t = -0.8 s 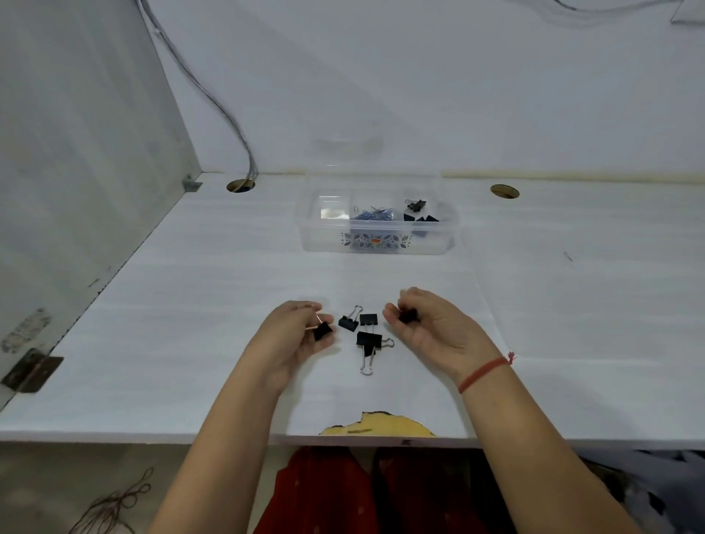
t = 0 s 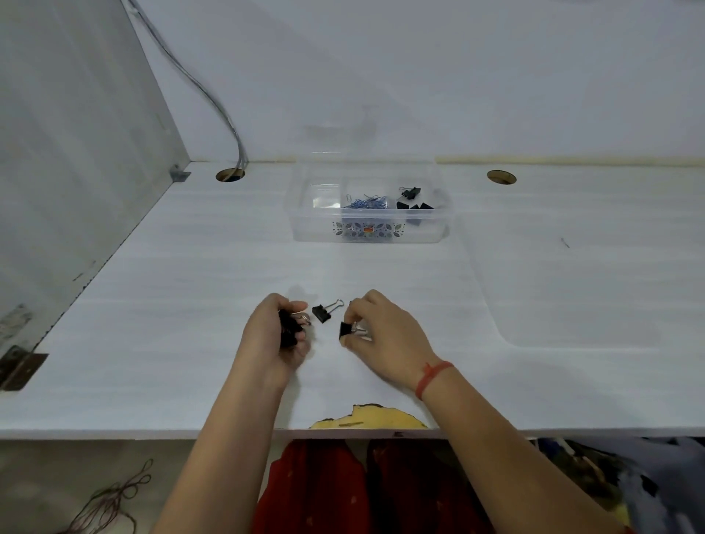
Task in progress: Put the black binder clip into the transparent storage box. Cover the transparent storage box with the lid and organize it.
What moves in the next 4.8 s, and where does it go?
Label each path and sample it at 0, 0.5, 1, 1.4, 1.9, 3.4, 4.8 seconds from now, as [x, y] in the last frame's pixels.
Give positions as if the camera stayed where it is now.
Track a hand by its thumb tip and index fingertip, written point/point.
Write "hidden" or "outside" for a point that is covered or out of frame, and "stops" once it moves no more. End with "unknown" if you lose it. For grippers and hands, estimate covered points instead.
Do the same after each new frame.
bunch of black binder clips: [290, 329] [316, 311] [289, 301] [289, 313] [370, 206] hidden hidden
bunch of black binder clips: [352, 329] [365, 304] [377, 301] [387, 299] [439, 193] hidden hidden
black binder clip: [323, 313] [323, 309] [296, 288] hidden hidden hidden hidden
transparent plastic lid: [553, 281] [553, 281] [553, 281] [553, 281] [553, 281] [584, 280] [368, 187]
left hand: [293, 307]/[306, 308] [332, 317]/[317, 307] [301, 304]/[299, 301] [302, 300]/[298, 285] [348, 193]/[370, 184] [464, 273]/[471, 278] [282, 185]/[284, 184]
right hand: [342, 333]/[345, 323] [348, 291]/[367, 295] [355, 309]/[361, 303] [381, 286]/[371, 292] [446, 174]/[437, 171] [619, 271]/[612, 275] [449, 189]/[455, 178]

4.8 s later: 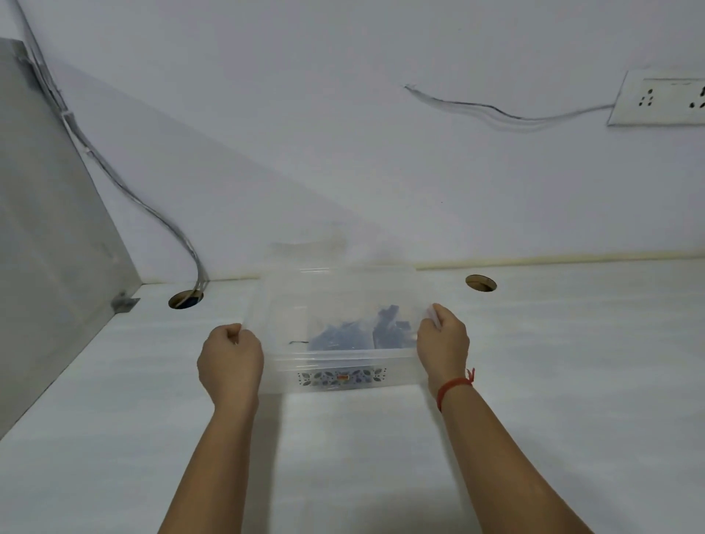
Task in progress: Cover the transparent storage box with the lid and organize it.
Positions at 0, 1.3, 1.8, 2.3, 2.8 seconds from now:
transparent plastic lid: [340, 312] [372, 416] [372, 411] [376, 405] [352, 321]
transparent storage box: [342, 339] [378, 448] [375, 440] [380, 451] [354, 341]
left hand: [236, 333]/[239, 327] [250, 356]/[252, 383] [256, 349]/[263, 371] outside/[251, 457] [296, 399]/[273, 356]
right hand: [432, 319]/[436, 302] [473, 335]/[460, 351] [466, 338]/[456, 359] outside/[478, 442] [403, 389]/[424, 337]

